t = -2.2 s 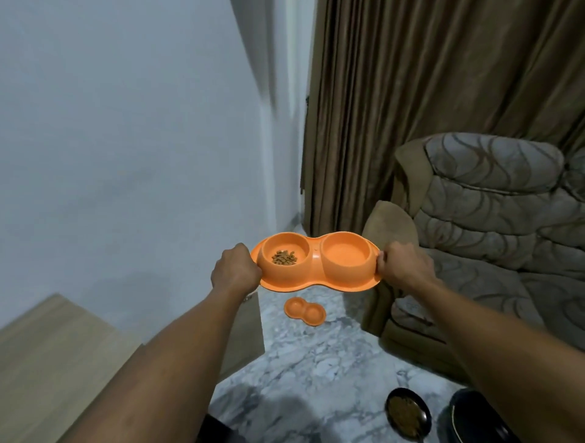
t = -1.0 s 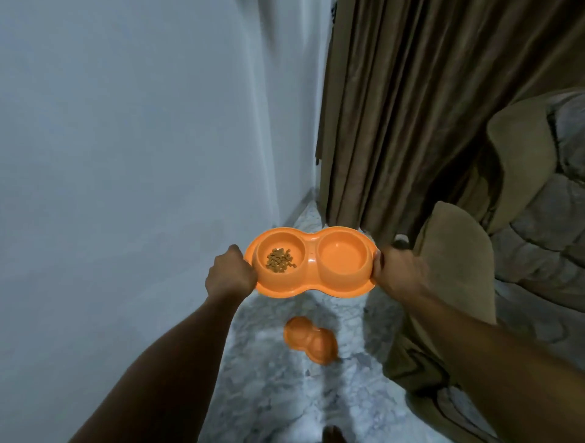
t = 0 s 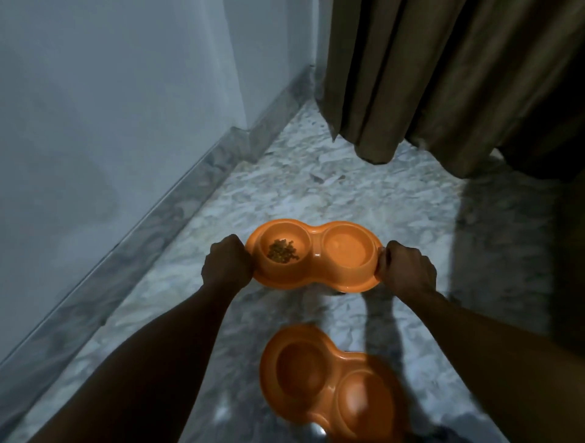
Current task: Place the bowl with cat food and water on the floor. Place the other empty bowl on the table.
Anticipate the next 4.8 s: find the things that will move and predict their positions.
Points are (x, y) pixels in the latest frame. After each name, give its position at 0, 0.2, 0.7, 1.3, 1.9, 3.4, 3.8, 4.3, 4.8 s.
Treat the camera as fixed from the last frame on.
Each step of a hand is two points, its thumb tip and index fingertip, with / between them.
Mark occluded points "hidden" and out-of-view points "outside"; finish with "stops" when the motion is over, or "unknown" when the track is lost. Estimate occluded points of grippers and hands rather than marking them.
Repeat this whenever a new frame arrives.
orange double pet bowl: (315, 255) (314, 274) (316, 287) (316, 283) (316, 283) hidden hidden hidden hidden
orange double pet bowl: (333, 385) (333, 385) (333, 385) (329, 388) (356, 401) hidden hidden hidden hidden
left hand: (242, 258)/(242, 257) (249, 276)/(250, 277) (256, 290)/(253, 284) (264, 367)/(263, 361) (212, 385)/(225, 375) unknown
right hand: (386, 249)/(393, 262) (375, 268)/(381, 281) (375, 287)/(381, 292) (402, 392)/(408, 401) (479, 387)/(491, 405) unknown

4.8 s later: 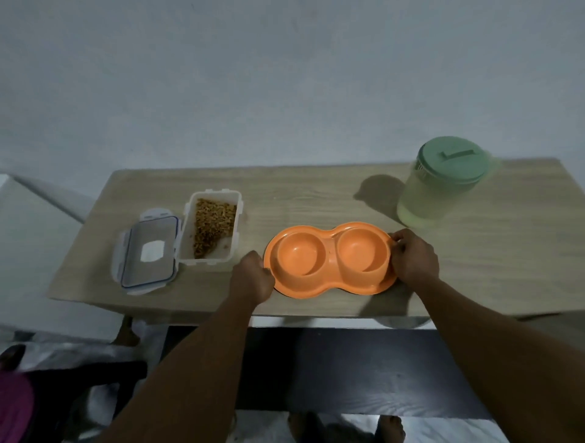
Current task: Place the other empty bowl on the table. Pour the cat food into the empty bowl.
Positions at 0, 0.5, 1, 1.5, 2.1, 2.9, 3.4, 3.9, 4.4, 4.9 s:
clear plastic cat food container: (212, 228) (212, 228) (212, 228) (211, 228) (284, 198) (357, 212) (344, 211) (337, 214) (330, 213) (321, 211)
left hand: (264, 274)/(263, 271) (254, 270)/(253, 277) (181, 246)/(165, 268) (179, 246)/(181, 244) (246, 175)/(247, 177) (276, 290)/(281, 244) (276, 290)/(279, 241) stops
right hand: (399, 245)/(392, 241) (391, 233)/(395, 235) (271, 211)/(276, 208) (236, 199)/(251, 200) (309, 159)/(324, 173) (394, 186)/(409, 203) (370, 185)/(405, 187) (352, 190)/(391, 182) (343, 195)/(382, 181) (331, 196)/(373, 179)

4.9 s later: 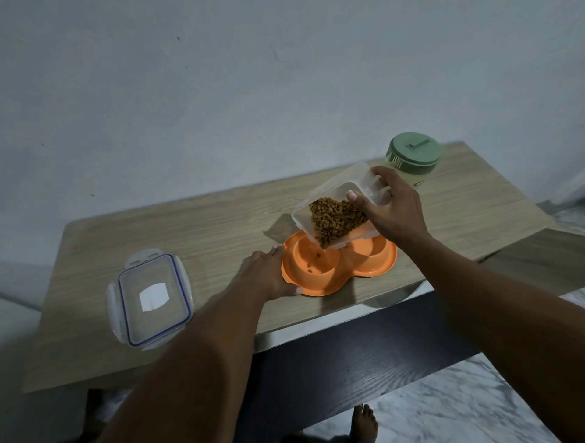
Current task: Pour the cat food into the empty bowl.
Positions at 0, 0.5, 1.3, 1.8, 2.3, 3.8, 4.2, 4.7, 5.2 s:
clear plastic cat food container: (339, 207) (339, 209) (339, 209) (334, 210) (334, 209) (349, 204) (339, 212) (274, 234) (232, 241)
left hand: (304, 293)/(287, 246) (305, 293)/(288, 246) (304, 293)/(288, 245) (304, 292)/(290, 244) (304, 294)/(289, 243) (304, 294)/(290, 245) (305, 285)/(294, 256) (236, 222)/(234, 226) (190, 247)/(195, 254)
right hand: (352, 190)/(372, 172) (352, 190)/(372, 172) (350, 191)/(373, 172) (344, 194)/(366, 172) (344, 195)/(365, 171) (383, 173)/(380, 196) (370, 188)/(362, 205) (289, 195)/(296, 220) (252, 215)/(257, 225)

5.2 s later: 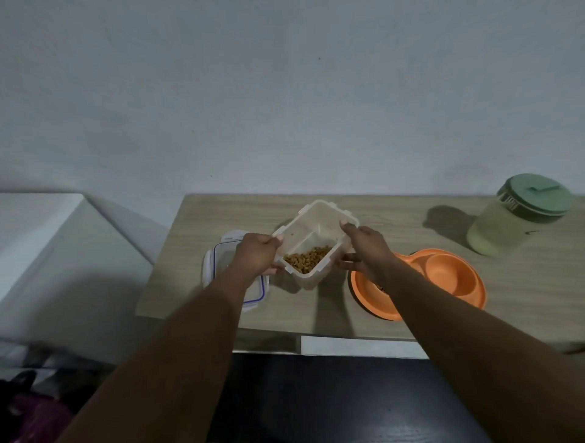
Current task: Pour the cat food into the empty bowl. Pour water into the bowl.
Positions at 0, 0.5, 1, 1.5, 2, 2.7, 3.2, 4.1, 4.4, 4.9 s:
clear plastic cat food container: (315, 241) (310, 251) (309, 251) (300, 251) stops
water pitcher with green lid: (516, 215) (516, 215) (516, 215) (516, 215) (516, 215) (521, 212) (523, 214) (516, 229) (517, 225) (529, 213)
left hand: (282, 237)/(282, 244) (287, 262)/(286, 266) (287, 259)/(283, 267) (372, 240)/(361, 227) (433, 306)/(419, 263) stops
right hand: (342, 222)/(342, 233) (341, 252)/(332, 245) (336, 252)/(332, 245) (423, 223)/(421, 228) (569, 212)/(547, 224) (557, 184)/(527, 190) (551, 181)/(521, 188) (516, 210)/(510, 215) (512, 204)/(512, 207) (522, 191)/(520, 191)

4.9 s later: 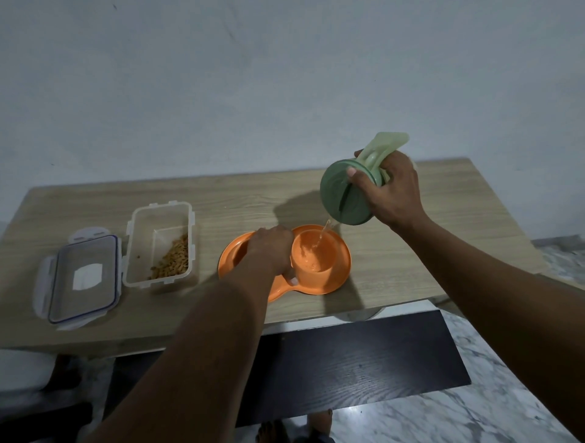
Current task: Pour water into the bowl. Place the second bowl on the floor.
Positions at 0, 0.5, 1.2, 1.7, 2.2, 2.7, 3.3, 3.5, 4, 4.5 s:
orange double pet bowl: (287, 263) (287, 263) (287, 263) (287, 263) (287, 263) (287, 264) (314, 254) (351, 260) outside outside
water pitcher with green lid: (356, 185) (361, 177) (368, 194) (371, 181) (375, 182) (375, 182) (375, 182) (375, 182) (375, 182) hidden
left hand: (296, 284)/(290, 244) (297, 286)/(290, 243) (297, 284)/(291, 242) (294, 284)/(290, 242) (291, 272)/(270, 239) (239, 263)/(226, 279) (252, 243)/(245, 255) (283, 237)/(270, 261) (535, 272)/(496, 298) outside
right hand: (350, 163)/(358, 162) (359, 154)/(363, 151) (384, 163)/(375, 170) (394, 147)/(380, 155) (348, 234)/(353, 232) (334, 236)/(342, 239) (377, 224)/(381, 231) (432, 231)/(427, 246) outside outside

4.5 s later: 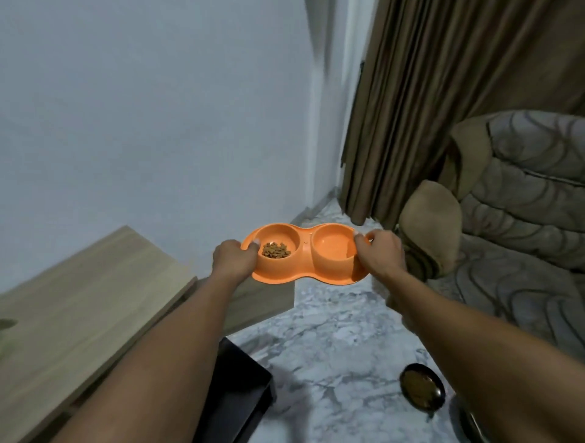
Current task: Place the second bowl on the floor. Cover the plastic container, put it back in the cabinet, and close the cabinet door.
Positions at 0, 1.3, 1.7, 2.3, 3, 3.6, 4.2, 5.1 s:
orange double pet bowl: (305, 253) (361, 197) (346, 231) (335, 270) (329, 271) (335, 253) (335, 253) hidden
left hand: (254, 240)/(249, 262) (333, 194)/(331, 200) (327, 228)/(325, 233) (320, 267)/(318, 270) (315, 270)/(313, 274) (329, 251)/(322, 245) (325, 181)/(314, 175) outside
right hand: (358, 231)/(365, 251) (386, 197)/(387, 206) (365, 229)/(369, 236) (351, 270)/(354, 273) (345, 272)/(348, 275) (343, 256)/(347, 252) (331, 178)/(329, 172) outside

